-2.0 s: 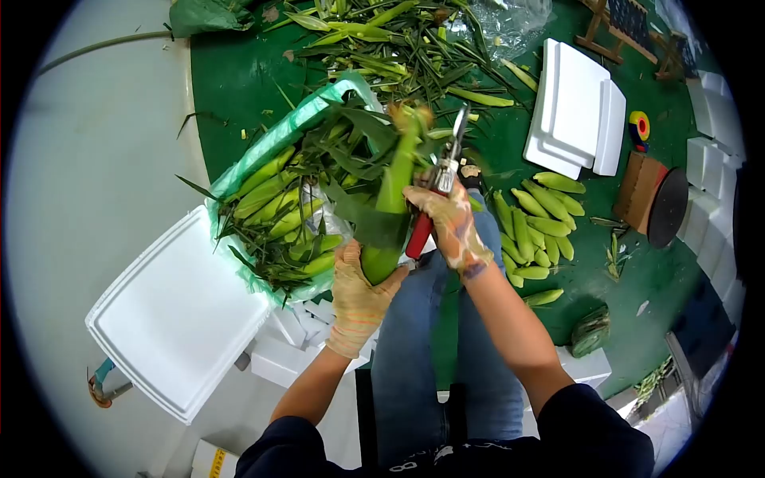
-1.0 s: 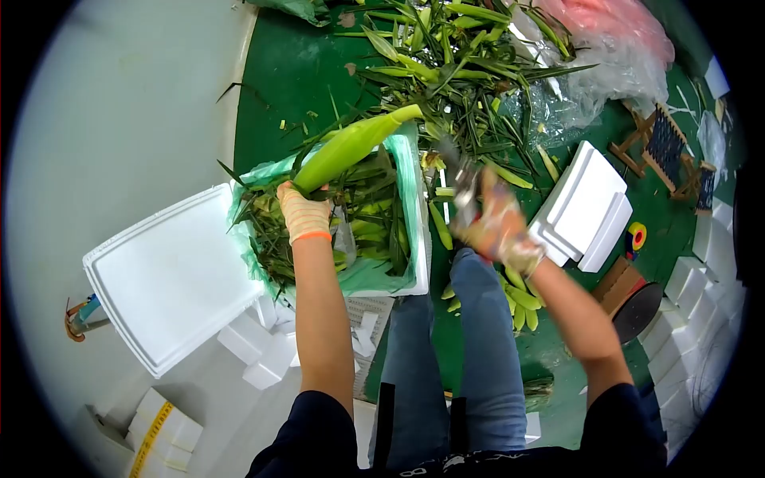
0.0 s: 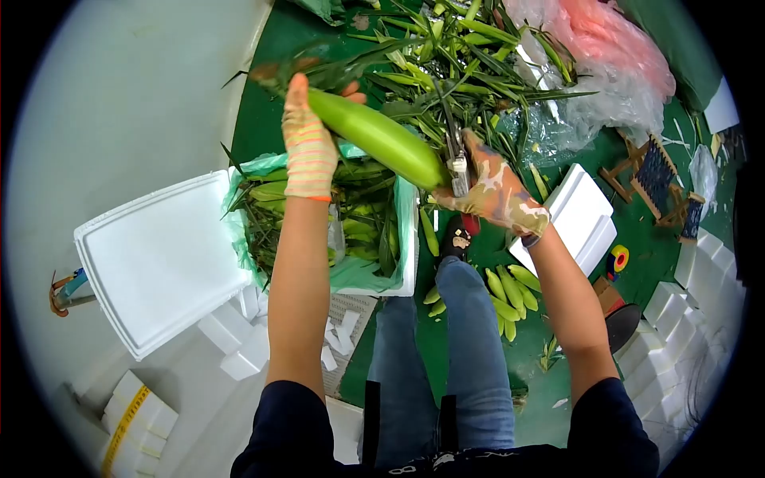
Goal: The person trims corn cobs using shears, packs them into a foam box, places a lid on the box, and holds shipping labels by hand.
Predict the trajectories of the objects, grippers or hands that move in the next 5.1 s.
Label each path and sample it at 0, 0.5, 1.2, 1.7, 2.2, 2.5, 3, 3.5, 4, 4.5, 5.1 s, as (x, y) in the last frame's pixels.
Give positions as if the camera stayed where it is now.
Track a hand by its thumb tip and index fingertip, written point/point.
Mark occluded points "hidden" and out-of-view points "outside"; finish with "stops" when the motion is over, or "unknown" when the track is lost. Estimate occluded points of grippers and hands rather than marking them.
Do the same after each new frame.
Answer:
red-handled pruning shears: (459, 173) (443, 175) (455, 129) (451, 198) (409, 340) (364, 320) (419, 350) (340, 308) (359, 327) (421, 281) (462, 242)
green corn cob in husk: (377, 136) (370, 109) (372, 147) (380, 215) (376, 322) (334, 310) (393, 352) (369, 321) (353, 299) stops
green corn cob in husk: hidden hidden hidden hidden hidden (302, 223) (302, 223) (304, 229) (310, 253) (363, 243) (414, 227)
left hand: (302, 85)/(302, 75) (372, 88)/(383, 92) (382, 158)/(363, 126) (390, 210)/(402, 194) (349, 268)/(357, 269) (292, 270)/(295, 276) (286, 245)/(286, 239) (287, 245)/(282, 228) (296, 291)/(292, 265) (329, 274)/(328, 246) (383, 269)/(382, 236)
right hand: (438, 197)/(454, 142) (420, 195)/(433, 152) (442, 159)/(447, 134) (425, 221)/(444, 180) (392, 360)/(412, 338) (351, 333)/(366, 314) (407, 370)/(415, 343) (339, 314)/(343, 304) (360, 340)/(367, 313) (406, 299)/(419, 260) (452, 259)/(452, 241)

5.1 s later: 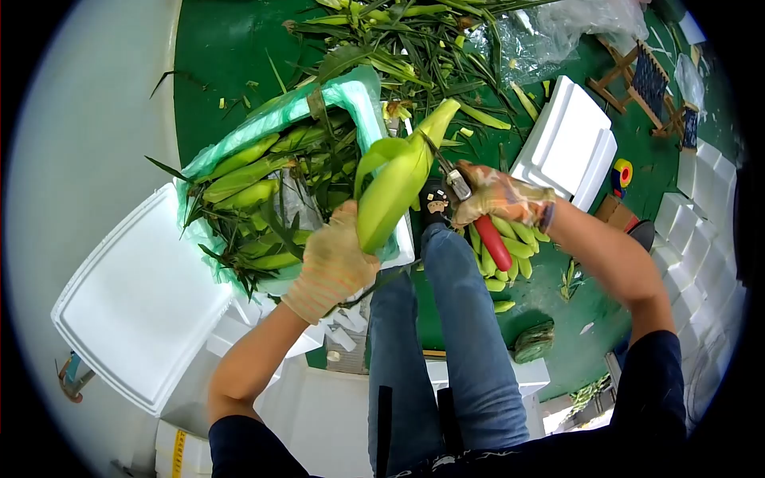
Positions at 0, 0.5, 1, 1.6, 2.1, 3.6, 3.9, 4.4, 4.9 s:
red-handled pruning shears: (464, 191) (516, 155) (518, 50) (427, 91) (453, 210) (483, 276) (499, 276) (471, 303) (447, 228)
green corn cob in husk: (394, 185) (336, 139) (379, 77) (362, 67) (368, 143) (476, 244) (488, 251) (474, 257) hidden
green corn cob in husk: hidden hidden hidden hidden hidden (292, 239) (292, 239) (292, 234) (346, 167)
left hand: (368, 252)/(356, 208) (282, 187)/(285, 143) (309, 120)/(299, 65) (298, 42)/outside (386, 177)/(356, 135) (415, 218)/(412, 204) (266, 226)/(264, 224) (269, 257)/(264, 229) (327, 249)/(303, 184)
right hand: (456, 216)/(450, 192) (520, 184)/(517, 151) (483, 63)/(487, 47) (393, 127)/(411, 72) (443, 239)/(458, 193) (467, 278)/(488, 264) (486, 281)/(498, 277) (462, 313)/(482, 286) (440, 252)/(452, 208)

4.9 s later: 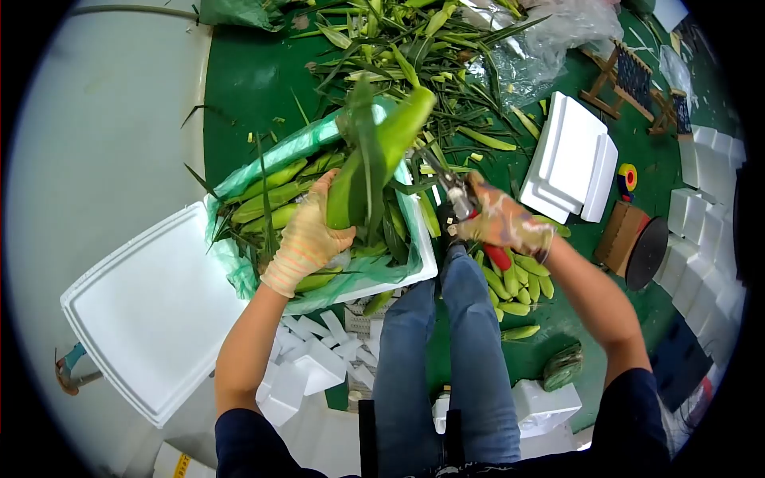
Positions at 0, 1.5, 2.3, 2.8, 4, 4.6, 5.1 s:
red-handled pruning shears: (464, 209) (404, 164) (475, 118) (458, 171) (390, 136) (392, 210) (408, 259)
green corn cob in husk: (373, 161) (440, 95) (341, 101) (358, 182) (339, 209) (363, 270) (376, 284)
left hand: (358, 230)/(338, 172) (412, 46)/(433, 59) (358, 128)/(327, 110) (357, 202)/(342, 176) (340, 226)/(360, 211) (349, 280)/(378, 265) (368, 285)/(389, 278)
right hand: (460, 229)/(466, 194) (431, 165)/(420, 127) (484, 147)/(476, 98) (454, 184)/(447, 184) (367, 134)/(378, 132) (372, 202)/(373, 203) (407, 266)/(406, 254)

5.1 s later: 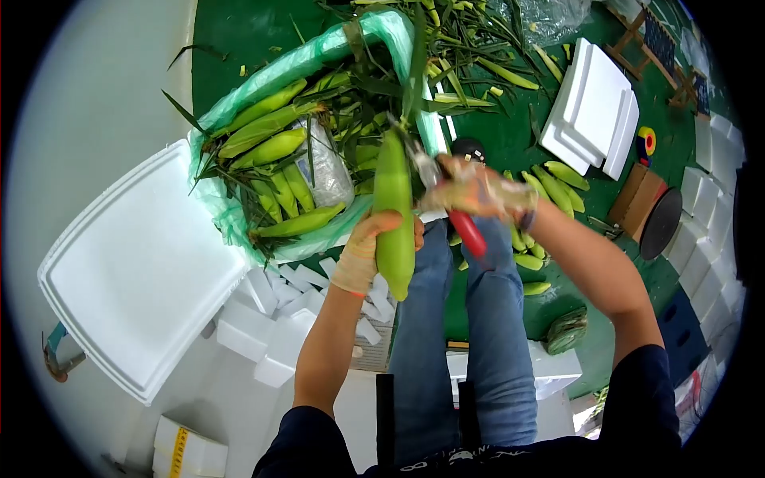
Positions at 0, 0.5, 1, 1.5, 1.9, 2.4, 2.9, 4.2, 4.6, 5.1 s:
red-handled pruning shears: (435, 183) (485, 217) (543, 245) (509, 196) (546, 104) (542, 50) (548, 77) (542, 201) (542, 235) (486, 154)
green corn cob in husk: (394, 215) (446, 192) (524, 236) hidden hidden hidden hidden hidden hidden hidden
green corn cob in husk: (301, 222) (301, 222) (314, 218) (435, 126) (439, 44) outside (434, 33) (525, 198) (526, 216) hidden
green corn cob in husk: (263, 128) (263, 128) (263, 128) (263, 128) (263, 128) (263, 128) (263, 128) (263, 128) (282, 119) (385, 92)
left hand: (388, 213)/(412, 206) (430, 225)/(428, 210) (293, 230)/(291, 215) (387, 160)/(386, 123) (369, 74)/(382, 29) outside (466, 27)/(438, 7) (293, 145)/(284, 133) (290, 128)/(284, 103) (416, 96)/(400, 67)
right hand: (436, 190)/(431, 178) (464, 238)/(476, 197) (531, 254)/(539, 248) (501, 212)/(507, 184) (543, 125)/(542, 108) (516, 63)/(520, 19) (557, 120)/(523, 95) (531, 213)/(544, 201) (533, 245)/(546, 240) (477, 176)/(487, 136)

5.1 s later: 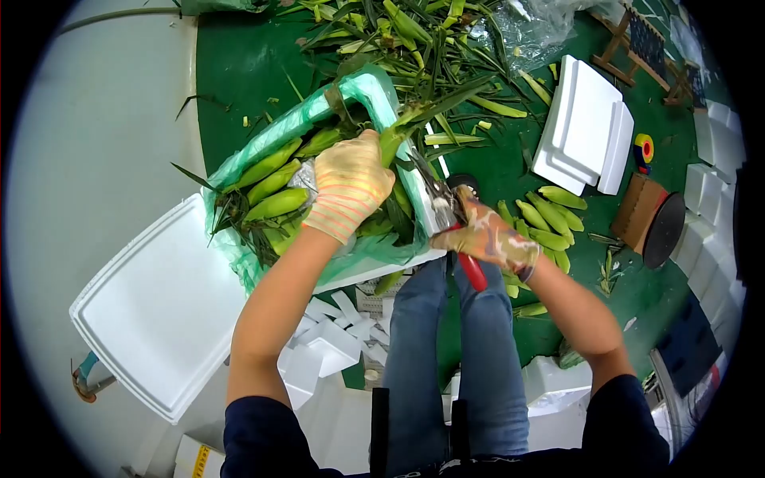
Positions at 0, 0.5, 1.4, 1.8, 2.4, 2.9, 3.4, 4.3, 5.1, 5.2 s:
red-handled pruning shears: (447, 220) (460, 171) (445, 79) (454, 145) (453, 177) (429, 47) (521, 270) (547, 278) (460, 196) (467, 188)
green corn cob in husk: (359, 167) (327, 189) (314, 44) (310, 82) (282, 145) (335, 135) (494, 249) (519, 271) hidden hidden
green corn cob in husk: (279, 204) (279, 204) (279, 204) (279, 204) (279, 204) (279, 204) (279, 204) (283, 201) (385, 185) (384, 165)
left hand: (383, 171)/(368, 144) (386, 161)/(382, 144) (234, 20)/(246, 24) (218, 93)/(232, 87) (170, 164)/(195, 162) (249, 124)/(280, 121) (477, 182)/(467, 195) (277, 212)/(269, 194) (368, 214)/(354, 183) (366, 199)/(351, 167)
right hand: (436, 243)/(450, 199) (466, 207)/(444, 198) (423, 96)/(429, 83) (454, 185)/(433, 175) (460, 235)/(451, 215) (417, 75)/(435, 57) (506, 284)/(521, 259) (539, 284)/(554, 276) (449, 231)/(445, 189) (456, 222)/(458, 185)

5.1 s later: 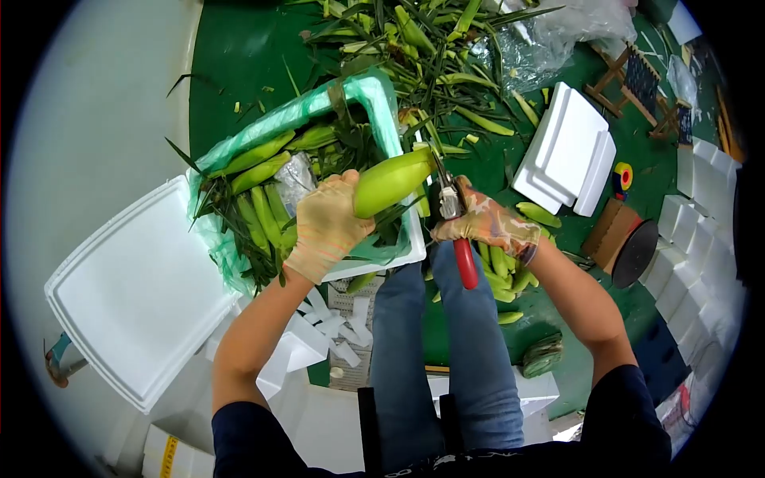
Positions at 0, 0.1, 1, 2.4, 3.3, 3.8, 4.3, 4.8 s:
red-handled pruning shears: (452, 206) (459, 199) (500, 73) (449, 134) (435, 133) (453, 189) (520, 251) (515, 296)
green corn cob in husk: (380, 188) (381, 168) (396, 67) (356, 138) (360, 174) (428, 155) (499, 254) (512, 270)
left hand: (363, 214)/(354, 183) (364, 200)/(353, 167) (373, 74)/(398, 35) (369, 162)/(340, 125) (344, 171)/(387, 143) (410, 172)/(411, 141) (387, 153)/(386, 139) (258, 184)/(246, 171)
right hand: (440, 237)/(438, 198) (448, 229)/(450, 195) (490, 94)/(488, 72) (456, 161)/(435, 114) (417, 163)/(419, 156) (446, 204)/(467, 162) (511, 258)/(525, 251) (506, 299)/(525, 290)

